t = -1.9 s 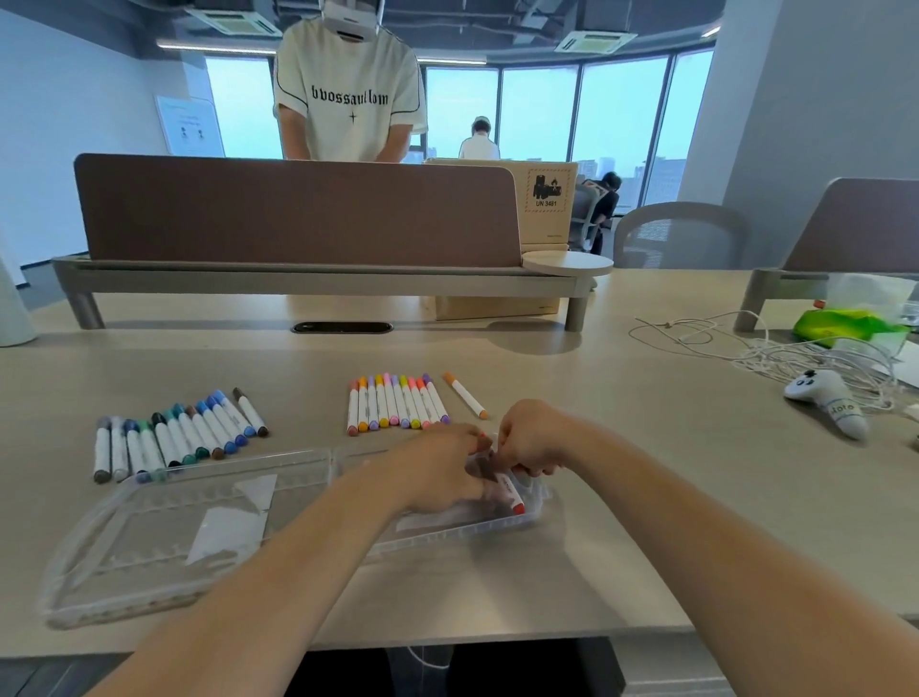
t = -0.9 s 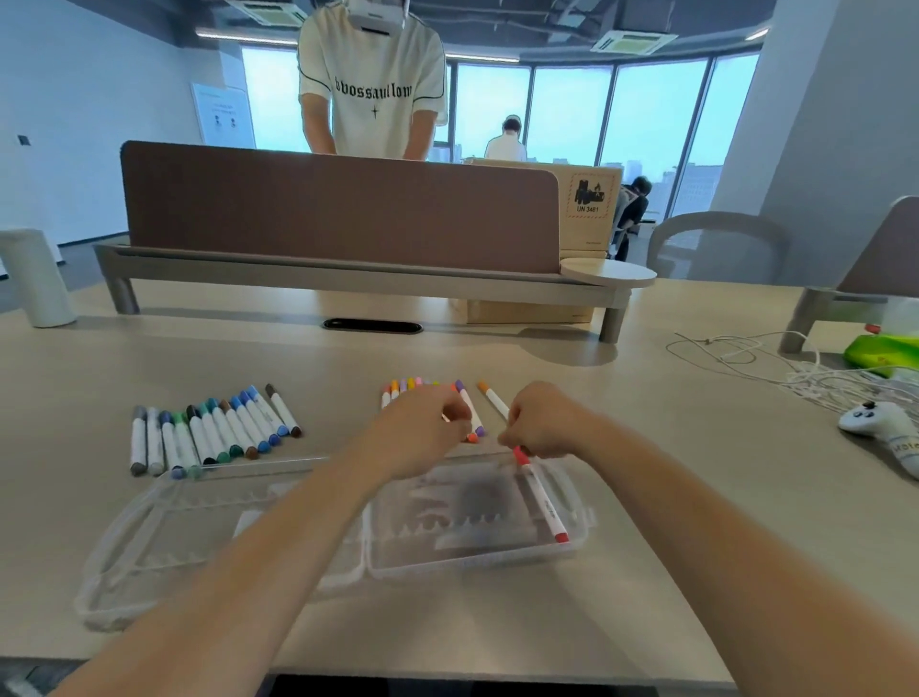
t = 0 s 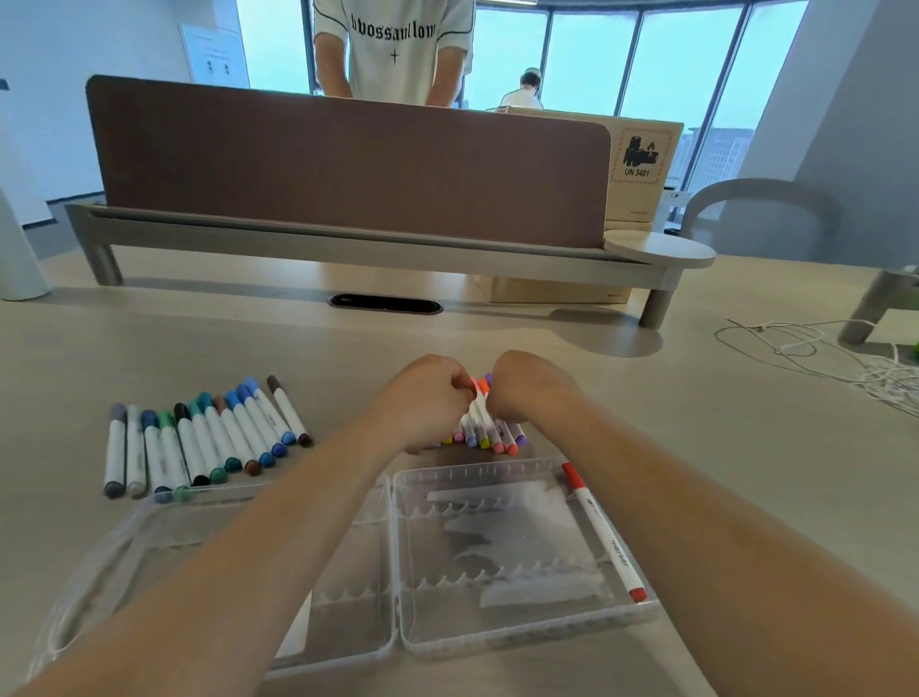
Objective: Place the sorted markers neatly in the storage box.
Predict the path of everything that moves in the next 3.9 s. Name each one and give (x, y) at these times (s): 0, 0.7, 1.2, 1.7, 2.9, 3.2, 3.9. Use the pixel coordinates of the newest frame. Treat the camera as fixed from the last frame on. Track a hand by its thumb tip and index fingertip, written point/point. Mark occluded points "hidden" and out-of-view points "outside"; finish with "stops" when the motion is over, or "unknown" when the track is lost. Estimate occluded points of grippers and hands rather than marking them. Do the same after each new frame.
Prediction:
red-orange marker: (497, 417) (566, 459) (599, 533) (583, 532) hidden hidden (582, 535)
brownish-red marker: (413, 420) (413, 420) (413, 420) (413, 420) (399, 426) (396, 424) (584, 526)
left hand: (464, 385)/(470, 403) (522, 438)/(530, 451) (558, 508)/(584, 540) (618, 567)/(595, 524) (363, 367)/(378, 380) (354, 371)/(366, 386) (541, 508)/(565, 486)
right hand: (506, 398)/(504, 407) (565, 441)/(588, 463) (593, 510)/(629, 535) (584, 520)/(602, 524) (405, 395)/(408, 395) (394, 394)/(397, 404) (574, 502)/(606, 535)

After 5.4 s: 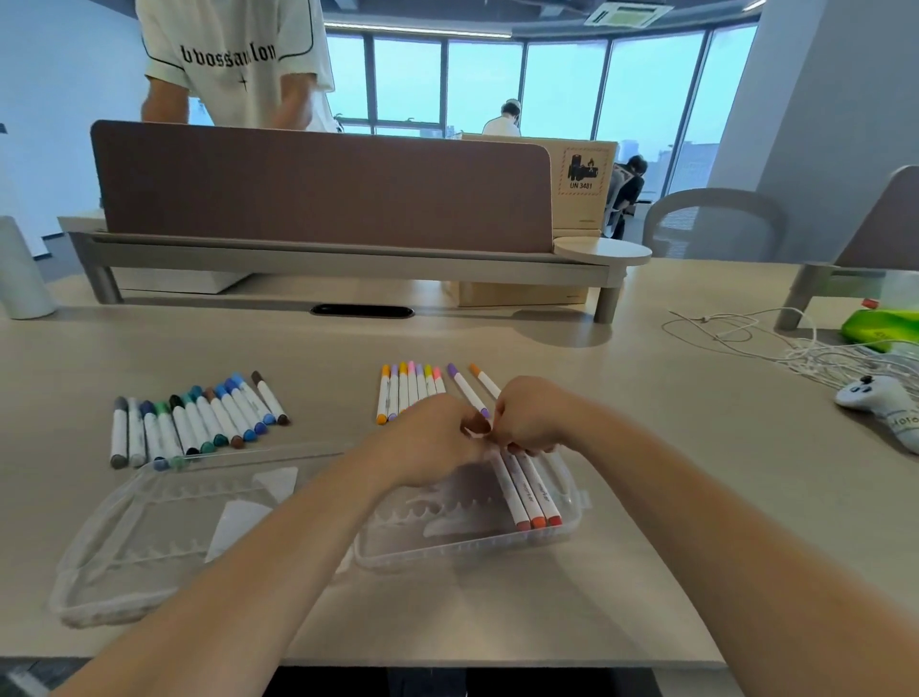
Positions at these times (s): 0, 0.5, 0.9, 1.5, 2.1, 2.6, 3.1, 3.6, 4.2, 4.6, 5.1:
coral pink marker: (439, 382) (439, 382) (440, 392) (469, 429) (493, 482) (496, 489) stops
light pink marker: (412, 382) (412, 382) (412, 382) (412, 382) (412, 382) (412, 382) (412, 382) (407, 402) (462, 434) (477, 488) (480, 490)
left hand: (502, 442)/(495, 438) (432, 367)/(440, 381) (419, 368)/(424, 385) (447, 419)/(436, 438) (509, 497)/(499, 467) (509, 492)/(490, 462) (383, 358)/(386, 373) (376, 354)/(372, 375) (429, 420)/(434, 424) (455, 455)/(459, 476) (487, 501)/(485, 455)
right hand: (494, 439)/(511, 449) (475, 388)/(484, 391) (458, 393)/(456, 397) (478, 426)/(488, 446) (484, 473)/(523, 488) (484, 466)/(519, 471) (421, 382)/(426, 384) (407, 383)/(411, 393) (474, 432)/(486, 450) (466, 460)/(509, 483) (474, 474)/(500, 484)

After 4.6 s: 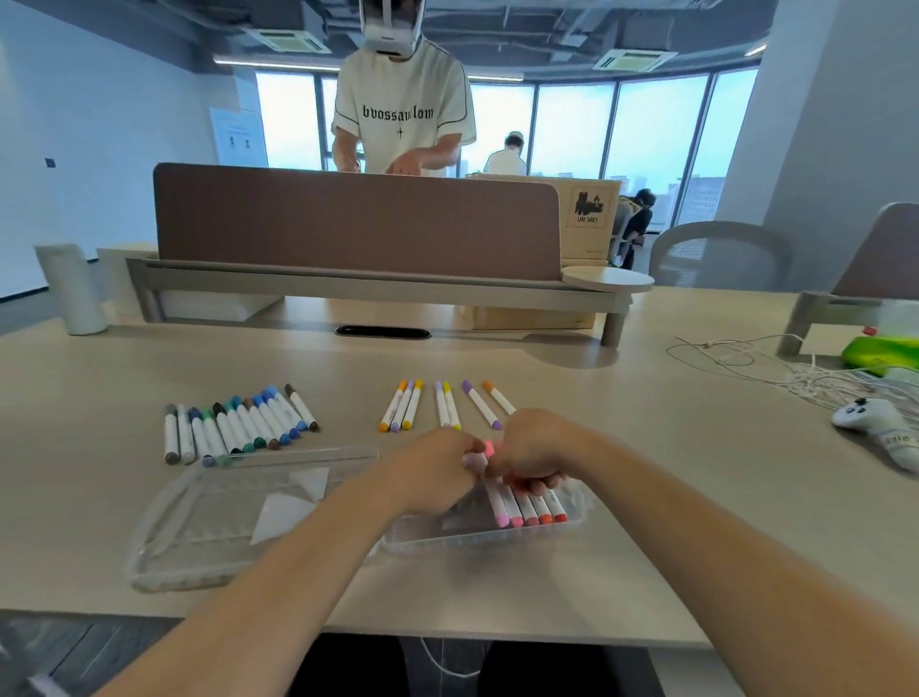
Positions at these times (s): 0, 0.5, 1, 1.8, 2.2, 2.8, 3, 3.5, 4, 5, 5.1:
purple marker: (481, 405) (481, 405) (481, 405) (471, 385) (475, 459) (481, 493) (482, 497) stops
lavender marker: (402, 407) (402, 407) (402, 407) (402, 407) (402, 407) (402, 407) (402, 407) (399, 408) (397, 408) (445, 439) (454, 456)
left hand: (471, 458)/(474, 478) (500, 500)/(498, 460) (482, 447)/(484, 435) (433, 393)/(431, 413) (455, 448)/(462, 434) (491, 502)/(481, 476) (494, 504)/(478, 479) (418, 403)/(427, 404) (377, 376)/(386, 381) (415, 429)/(432, 418) (415, 442)/(441, 424)
right hand: (481, 463)/(520, 482) (488, 478)/(512, 486) (489, 455)/(510, 469) (485, 397)/(488, 398) (484, 456)/(495, 469) (474, 473)/(502, 482) (473, 473)/(498, 482) (447, 427)/(474, 426) (411, 396)/(418, 396) (453, 434)/(464, 449) (461, 447)/(471, 460)

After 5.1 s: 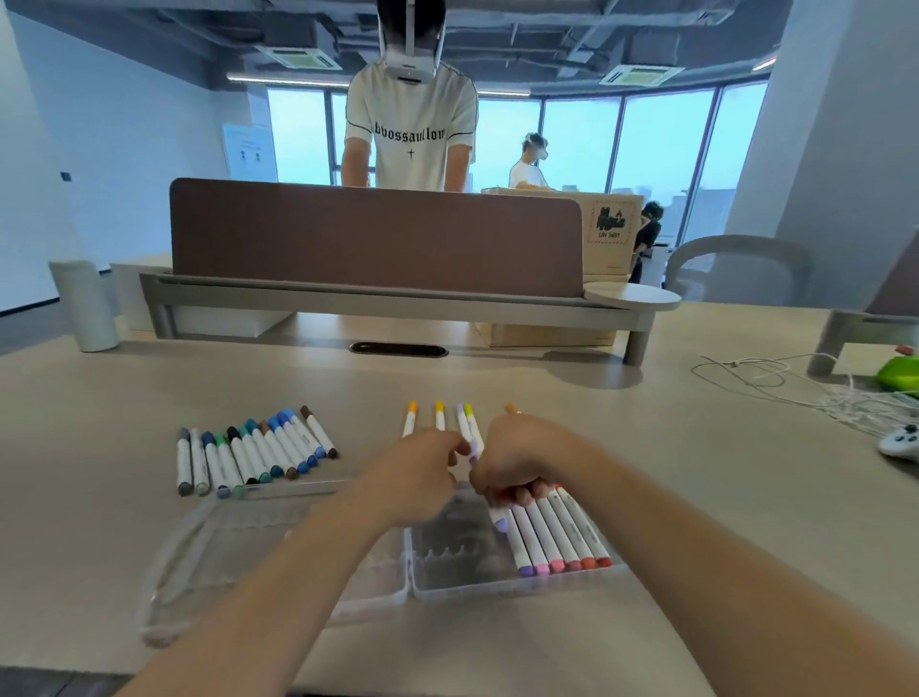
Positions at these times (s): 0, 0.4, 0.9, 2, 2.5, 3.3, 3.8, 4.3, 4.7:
lavender marker: (487, 492) (495, 526) (498, 535) stops
pale lavender marker: (462, 423) (462, 423) (462, 423) (462, 444) (478, 496) (485, 537) stops
ochre brown marker: (513, 410) (513, 410) (513, 410) (513, 410) (513, 410) (513, 410) (513, 410) (538, 433) (512, 418)
left hand: (442, 473)/(468, 453) (485, 503)/(499, 488) (515, 543)/(485, 488) (429, 404)/(427, 421) (450, 454)/(460, 457) (501, 548)/(478, 506) (489, 479)/(481, 473) (532, 411)/(530, 420) (493, 414)/(498, 423)
right hand: (493, 480)/(507, 497) (496, 492)/(528, 514) (494, 505)/(530, 516) (467, 431)/(468, 430) (489, 481)/(501, 500) (484, 517)/(518, 523) (494, 490)/(522, 505) (539, 423)/(550, 422) (511, 427)/(524, 433)

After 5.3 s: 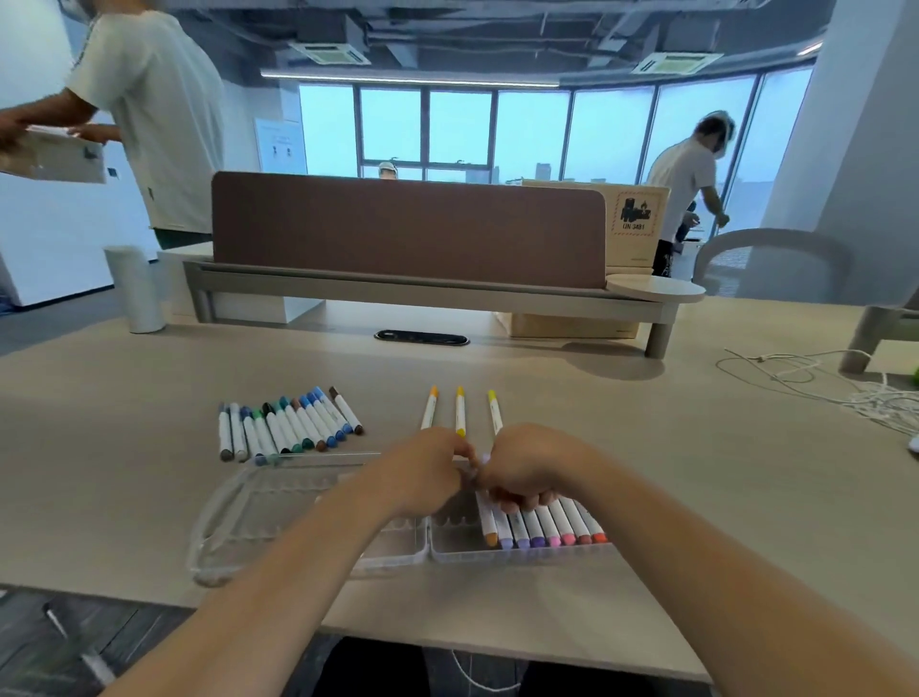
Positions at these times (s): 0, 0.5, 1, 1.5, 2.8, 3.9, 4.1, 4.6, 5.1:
orange marker: (429, 408) (429, 408) (429, 408) (427, 425) (473, 508) (477, 520) stops
golden yellow marker: (461, 410) (461, 410) (461, 410) (461, 410) (461, 410) (461, 411) (461, 413) (456, 479) (459, 510)
left hand: (473, 466)/(482, 473) (500, 519)/(489, 483) (421, 398)/(433, 407) (394, 383)/(405, 393) (484, 511)/(471, 459) (433, 390)/(443, 395) (428, 398)/(435, 401) (423, 461)/(442, 436) (469, 506)/(458, 451)
right hand: (482, 478)/(510, 503) (487, 492)/(515, 498) (453, 426)/(472, 435) (430, 412)/(432, 414) (469, 483)/(498, 496) (454, 415)/(467, 417) (456, 413)/(465, 417) (450, 473)/(477, 491) (450, 472)/(483, 490)

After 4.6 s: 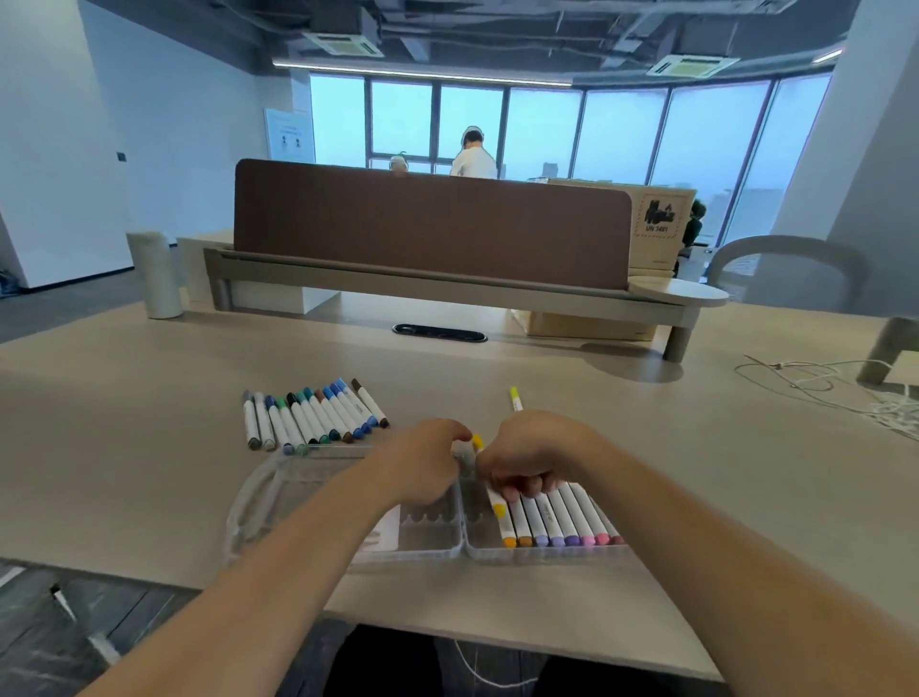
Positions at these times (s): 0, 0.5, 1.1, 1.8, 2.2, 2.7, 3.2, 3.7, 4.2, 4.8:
golden yellow marker: (488, 476) (488, 507) (485, 504) (487, 518) stops
lemon yellow marker: (515, 401) (515, 401) (515, 401) (517, 405) (484, 464) (477, 509) (469, 509) (418, 500) (404, 493) (404, 493)
left hand: (454, 456)/(471, 432) (504, 503)/(489, 447) (503, 464)/(491, 437) (492, 411)/(488, 402) (462, 438)/(466, 409) (490, 503)/(473, 448) (483, 509)/(469, 475) (429, 497)/(427, 467) (301, 382)/(318, 395) (294, 369)/(308, 384)
right hand: (483, 469)/(514, 488) (482, 468)/(517, 488) (493, 463)/(514, 478) (516, 416)/(523, 419) (483, 460)/(506, 479) (471, 477)/(502, 495) (460, 483)/(483, 492) (405, 474)/(436, 481) (355, 415)/(374, 421) (329, 404)/(343, 403)

